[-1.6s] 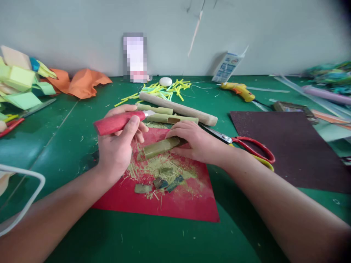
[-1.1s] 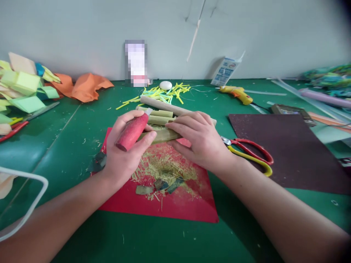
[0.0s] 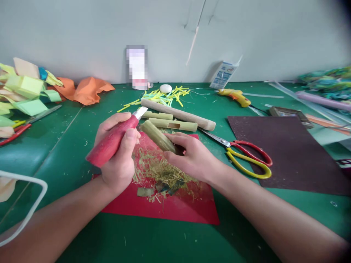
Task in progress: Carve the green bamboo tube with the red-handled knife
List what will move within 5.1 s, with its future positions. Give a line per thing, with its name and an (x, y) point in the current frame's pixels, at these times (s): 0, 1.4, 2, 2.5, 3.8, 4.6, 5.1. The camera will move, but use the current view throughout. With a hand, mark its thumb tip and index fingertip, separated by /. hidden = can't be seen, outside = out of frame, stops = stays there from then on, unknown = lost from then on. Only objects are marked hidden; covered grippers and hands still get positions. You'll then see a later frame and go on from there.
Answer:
red-handled carving knife: hidden (134, 144) (132, 143) (138, 149) (135, 138) (136, 137) (138, 137)
green bamboo tube: (160, 139) (163, 154) (163, 153) (166, 152) (161, 152) stops
right hand: (166, 154)/(163, 151) (162, 161)/(169, 155) (161, 159)/(171, 157) (162, 156)/(168, 153) (160, 158)/(166, 152) (160, 158)/(165, 151) (161, 156)/(170, 156)

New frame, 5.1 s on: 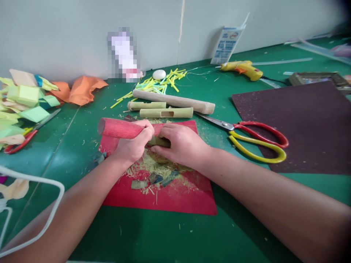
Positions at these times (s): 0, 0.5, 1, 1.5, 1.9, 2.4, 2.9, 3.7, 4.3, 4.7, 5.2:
left hand: (151, 130)/(147, 140) (148, 132)/(143, 143) (150, 130)/(147, 140) (150, 130)/(146, 139) (149, 128)/(147, 138) (151, 129)/(148, 139) (150, 132)/(145, 142) (153, 128)/(149, 138) (151, 124)/(149, 137) (145, 126)/(151, 132) (149, 128)/(150, 139)
right hand: (154, 147)/(163, 146) (153, 148)/(164, 146) (155, 148)/(161, 141) (156, 144)/(163, 144) (156, 145)/(163, 143) (155, 145)/(162, 141) (156, 145)/(163, 143) (156, 146)/(162, 141) (155, 147)/(161, 141) stops

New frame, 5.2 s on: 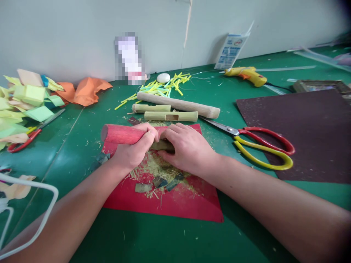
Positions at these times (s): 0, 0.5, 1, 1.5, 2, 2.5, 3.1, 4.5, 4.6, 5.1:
red-handled carving knife: (128, 135) (129, 128) (134, 133) (136, 130) (131, 127) (127, 126) (128, 132) (139, 134) (133, 129) (134, 126)
left hand: (154, 131)/(156, 142) (154, 131)/(155, 140) (157, 127)/(157, 137) (160, 126)/(158, 136) (158, 122)/(158, 133) (153, 124)/(155, 134) (154, 130)/(155, 139) (158, 131)/(154, 141) (156, 134)/(152, 143) (155, 129)/(153, 137)
right hand: (163, 150)/(163, 143) (163, 150)/(162, 143) (164, 148)/(164, 140) (174, 130)/(166, 129) (178, 125)/(170, 123) (164, 144)/(165, 139) (165, 148)/(166, 143) (159, 145)/(162, 144) stops

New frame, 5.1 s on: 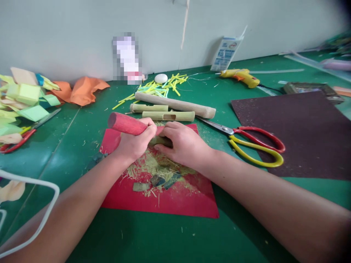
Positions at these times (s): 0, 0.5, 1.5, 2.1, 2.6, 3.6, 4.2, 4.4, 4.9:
red-handled carving knife: (132, 126) (129, 128) (130, 131) (129, 128) (132, 126) (130, 129) (125, 118) (140, 123) (169, 132)
green bamboo tube: (159, 141) (159, 140) (159, 141) (159, 139) (160, 138) (160, 138) (158, 140) (163, 135) (155, 142)
left hand: (153, 128)/(151, 137) (153, 132)/(148, 142) (153, 133)/(148, 143) (153, 129)/(150, 139) (154, 132)/(148, 142) (153, 129)/(151, 139) (154, 122)/(151, 133) (158, 126)/(157, 129) (151, 134)/(152, 122)
right hand: (157, 145)/(160, 142) (158, 144)/(161, 143) (157, 144)/(161, 144) (157, 144)/(161, 144) (157, 142)/(162, 143) (157, 143)/(161, 142) (166, 143)/(161, 138) (168, 140)/(160, 125) (153, 130)/(153, 122)

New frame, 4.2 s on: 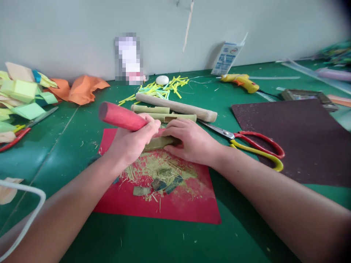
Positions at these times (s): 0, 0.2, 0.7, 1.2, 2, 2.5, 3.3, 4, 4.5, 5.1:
red-handled carving knife: (127, 120) (142, 125) (171, 135) (193, 113) (190, 118) (196, 122) (189, 125) (186, 115) stops
green bamboo tube: (160, 142) (166, 138) (160, 144) (163, 145) (163, 145) (164, 146) (160, 145) (162, 143) stops
left hand: (156, 125)/(153, 135) (160, 129)/(159, 131) (153, 136)/(154, 124) (153, 149)/(149, 147) (157, 150)/(157, 146) (157, 151)/(157, 148) (159, 148)/(156, 145) (159, 148)/(163, 136) (158, 147)/(161, 137) (158, 147)/(160, 139)
right hand: (167, 146)/(162, 140) (170, 143)/(162, 128) (157, 133)/(156, 125) (165, 113)/(170, 116) (156, 127)/(163, 135) (162, 127)/(165, 139) (157, 129)/(163, 140) (162, 129)/(166, 139) (160, 128)/(164, 136) (161, 126)/(165, 134)

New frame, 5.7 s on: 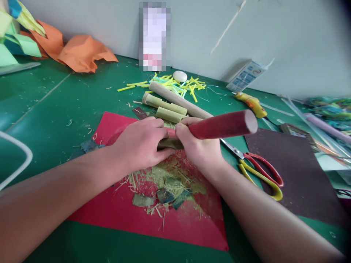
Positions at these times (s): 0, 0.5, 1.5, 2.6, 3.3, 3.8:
red-handled carving knife: (215, 128) (225, 123) (226, 122) (226, 127) (225, 127) (226, 131)
left hand: (169, 147)/(166, 142) (170, 147)/(167, 143) (169, 149)/(168, 140) (169, 149)/(173, 140) (167, 150)/(166, 141) (170, 151)/(165, 142)
right hand: (176, 128)/(186, 140) (183, 131)/(188, 141) (184, 124)/(187, 137) (182, 127)/(186, 143) stops

